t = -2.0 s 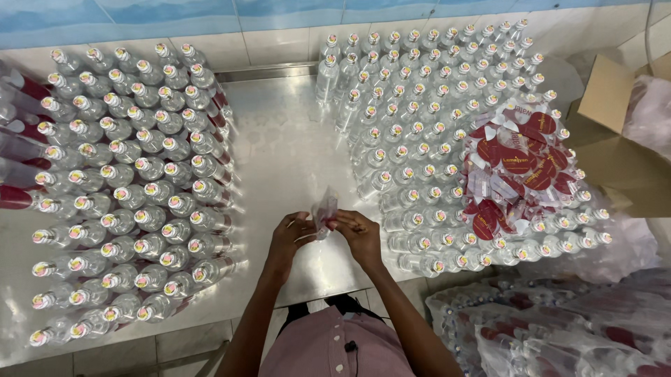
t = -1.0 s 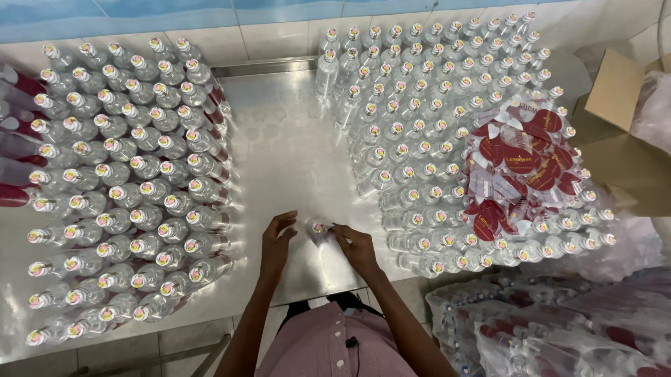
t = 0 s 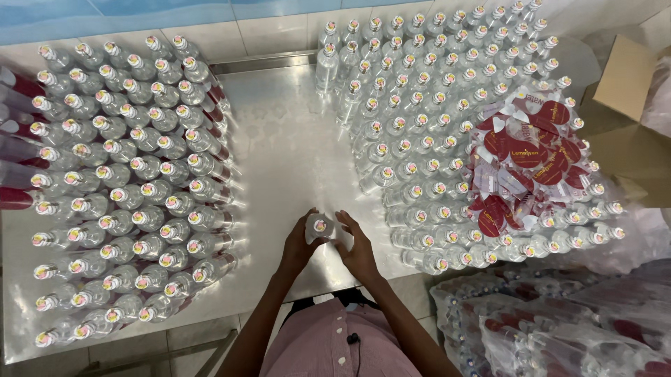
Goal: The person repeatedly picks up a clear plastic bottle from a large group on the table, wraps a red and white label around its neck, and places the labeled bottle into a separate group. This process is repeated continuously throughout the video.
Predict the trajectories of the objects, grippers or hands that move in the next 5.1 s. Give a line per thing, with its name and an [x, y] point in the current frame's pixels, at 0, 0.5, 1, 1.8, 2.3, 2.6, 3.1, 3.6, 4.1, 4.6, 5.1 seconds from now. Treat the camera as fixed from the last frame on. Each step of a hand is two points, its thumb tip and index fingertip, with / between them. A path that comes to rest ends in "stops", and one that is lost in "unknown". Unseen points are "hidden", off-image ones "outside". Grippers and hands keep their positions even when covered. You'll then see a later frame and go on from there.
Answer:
clear plastic water bottle: [321, 229] [321, 229] [321, 230] [281, 141] [223, 65] [237, 58] [218, 60] stops
clear plastic water bottle: [326, 67] [326, 67] [326, 67] [326, 67] [326, 67] [326, 67] [335, 80] [333, 191] [334, 211] hidden hidden
red and white label sleeve: [324, 232] [319, 233] [322, 235] [285, 152] [230, 80] stops
red and white label sleeve: hidden hidden hidden hidden hidden hidden hidden [517, 173] [499, 172] [341, 201] [326, 203]
left hand: [328, 240]/[313, 210] [309, 245]/[301, 213] [329, 233]/[320, 213] [282, 134]/[277, 124] [224, 57]/[210, 46] [242, 56]/[240, 38] [332, 74]/[326, 62] [330, 192]/[327, 176] [329, 216]/[337, 206] [341, 202]/[340, 191] [340, 205]/[326, 194]
right hand: [331, 240]/[343, 208] [309, 240]/[326, 206] [309, 241]/[322, 211] [349, 244]/[362, 214] [388, 251]/[399, 225] [419, 237]/[422, 222] [511, 173]/[526, 151] [526, 158]/[519, 153] [499, 176]/[498, 172] [359, 239]/[355, 231] [337, 212]/[341, 199]

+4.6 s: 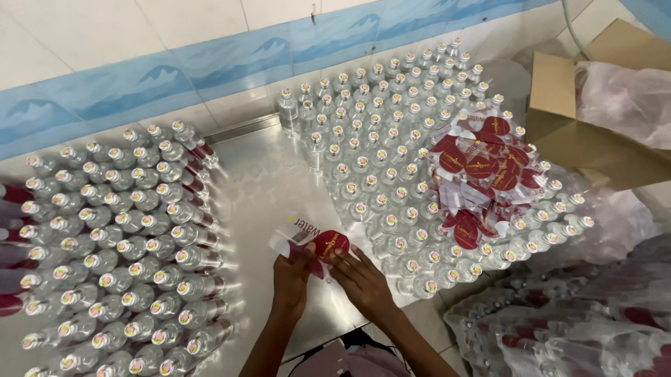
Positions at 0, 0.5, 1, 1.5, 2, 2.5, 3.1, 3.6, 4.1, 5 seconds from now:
clear plastic water bottle: hidden hidden hidden [313, 250] [313, 250] [313, 250] [313, 255] [312, 257] [314, 257] [215, 172]
red and white label sleeve: [312, 244] [304, 247] [311, 244] [319, 248] [314, 254] [313, 255] [316, 261] [311, 265] [315, 266] [222, 183]
left hand: [312, 245]/[312, 235] [313, 248]/[299, 240] [287, 249]/[290, 246] [290, 245]/[291, 239] [305, 248]/[300, 231] [306, 274]/[301, 237] [315, 268]/[304, 240] [308, 270]/[299, 243] [321, 259]/[312, 244] [211, 169]/[212, 157]
right hand: [335, 276]/[329, 269] [313, 255]/[314, 242] [318, 252]/[317, 242] [326, 253]/[322, 249] [335, 256]/[326, 250] [328, 257]/[322, 250] [306, 273]/[321, 228] [307, 273]/[312, 241] [309, 268]/[311, 242] [353, 266]/[357, 239]

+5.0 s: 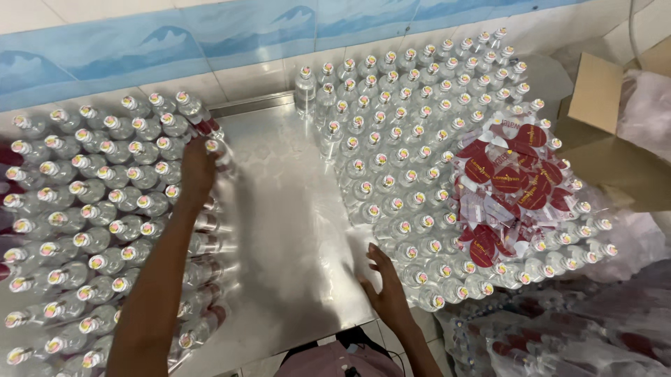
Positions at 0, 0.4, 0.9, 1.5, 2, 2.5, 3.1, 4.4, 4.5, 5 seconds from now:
clear plastic water bottle: [219, 156] [217, 149] [202, 142] stops
clear plastic water bottle: [331, 141] [331, 141] [337, 137] [312, 201] [316, 260] hidden hidden [312, 269] stops
red and white label sleeve: [225, 165] [224, 156] [214, 154] stops
red and white label sleeve: hidden hidden hidden [478, 181] [480, 182] [323, 274] [304, 263] [313, 259] stops
left hand: [215, 152]/[218, 138] [203, 139]/[190, 132] [343, 138]/[346, 120] [313, 198]/[310, 187] [314, 274]/[319, 253] [312, 267]/[320, 256] [313, 264]/[296, 271] [296, 257]/[296, 250] [299, 259]/[298, 249] [309, 283]/[299, 247]
right hand: [361, 278]/[368, 249] [406, 266]/[413, 244] [480, 186]/[493, 165] [471, 173]/[472, 172] [488, 186]/[491, 180] [346, 301]/[330, 296] [313, 280]/[319, 260] [328, 264]/[324, 263] stops

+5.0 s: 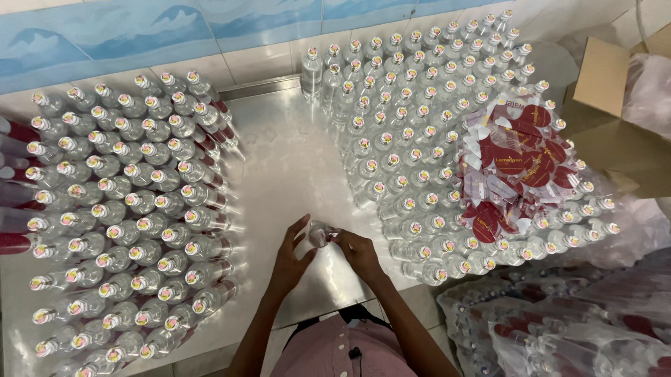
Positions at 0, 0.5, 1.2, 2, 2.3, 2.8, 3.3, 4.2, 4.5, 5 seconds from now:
clear plastic water bottle: [319, 235] [322, 238] [320, 238] [321, 238] [294, 213] [224, 149] [212, 143] stops
clear plastic water bottle: [311, 72] [311, 72] [311, 72] [311, 72] [311, 72] [311, 72] [311, 72] [311, 146] [322, 228] [327, 244]
red and white label sleeve: [320, 234] [325, 240] [316, 242] [321, 242] [303, 223] [232, 156] [229, 155] stops
red and white label sleeve: hidden hidden hidden hidden hidden hidden hidden [495, 189] [398, 203] [341, 234]
left hand: [318, 250]/[308, 216] [329, 247]/[319, 217] [314, 249]/[307, 222] [329, 241]/[323, 224] [293, 210]/[285, 194] [217, 142]/[203, 133] [263, 101]/[256, 83] [307, 141]/[302, 128] [325, 225]/[319, 212] [327, 245]/[326, 232]
right hand: [335, 238]/[331, 236] [336, 241]/[333, 228] [311, 252]/[320, 221] [312, 250]/[320, 221] [324, 252]/[340, 218] [386, 243]/[394, 220] [487, 189]/[490, 174] [495, 190]/[503, 185] [415, 220]/[422, 220] [363, 249]/[363, 255]

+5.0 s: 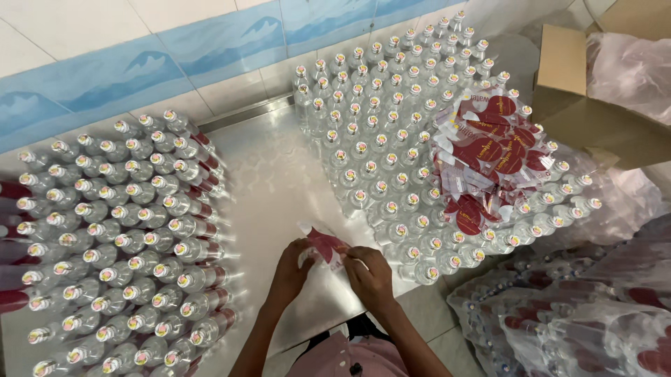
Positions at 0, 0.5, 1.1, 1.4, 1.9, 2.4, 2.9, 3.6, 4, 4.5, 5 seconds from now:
red and white label sleeve: [324, 244] [293, 247] [295, 246] [307, 254] [302, 247] [311, 237] [320, 255] [316, 258] stops
left hand: [314, 257]/[312, 245] [288, 252]/[281, 245] [307, 252]/[300, 248] [307, 258]/[304, 247] [311, 249]/[303, 245] [282, 247]/[296, 246] [302, 255]/[299, 246] [319, 267]/[306, 238] [318, 267]/[301, 239] [301, 274]/[294, 245] [319, 262]/[310, 245]
right hand: [345, 255]/[346, 261] [327, 272]/[315, 264] [302, 265]/[309, 238] [316, 263]/[321, 238] [305, 263]/[312, 236] [318, 245]/[319, 229] [332, 257]/[326, 250] [323, 262]/[318, 247] [322, 270]/[320, 242] [306, 272]/[313, 241] [307, 271]/[311, 241]

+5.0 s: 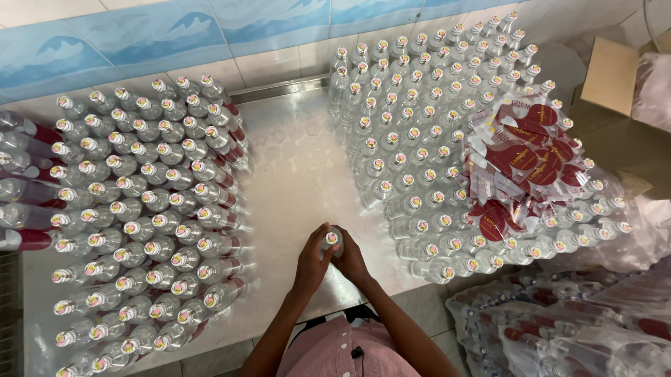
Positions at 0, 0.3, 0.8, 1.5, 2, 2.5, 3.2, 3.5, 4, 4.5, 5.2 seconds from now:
clear plastic water bottle: [331, 241] [328, 238] [244, 166] [232, 163] stops
clear plastic water bottle: [376, 194] [376, 194] [376, 194] [376, 194] [369, 200] [333, 232] stops
red and white label sleeve: [331, 246] [330, 245] [247, 176] [243, 171] stops
red and white label sleeve: hidden hidden hidden hidden [508, 165] [492, 165] [429, 173] [343, 225] [327, 240] [332, 223] [344, 231]
left hand: [337, 245]/[330, 228] [331, 241]/[323, 225] [249, 164]/[237, 153] [340, 182]/[334, 165] [378, 203]/[371, 189] [341, 235]/[333, 222] [367, 244]/[364, 222] [344, 235]/[347, 243] [335, 242]/[321, 233] [300, 231]/[328, 237] [325, 247]/[320, 240]
right hand: [323, 253]/[330, 224] [322, 256]/[335, 220] [366, 249]/[381, 222] [492, 183]/[498, 169] [494, 167]/[495, 165] [485, 172]/[489, 162] [448, 182]/[437, 181] [341, 261]/[343, 242] [337, 253]/[348, 229] [341, 235]/[343, 221] [354, 242]/[352, 242]

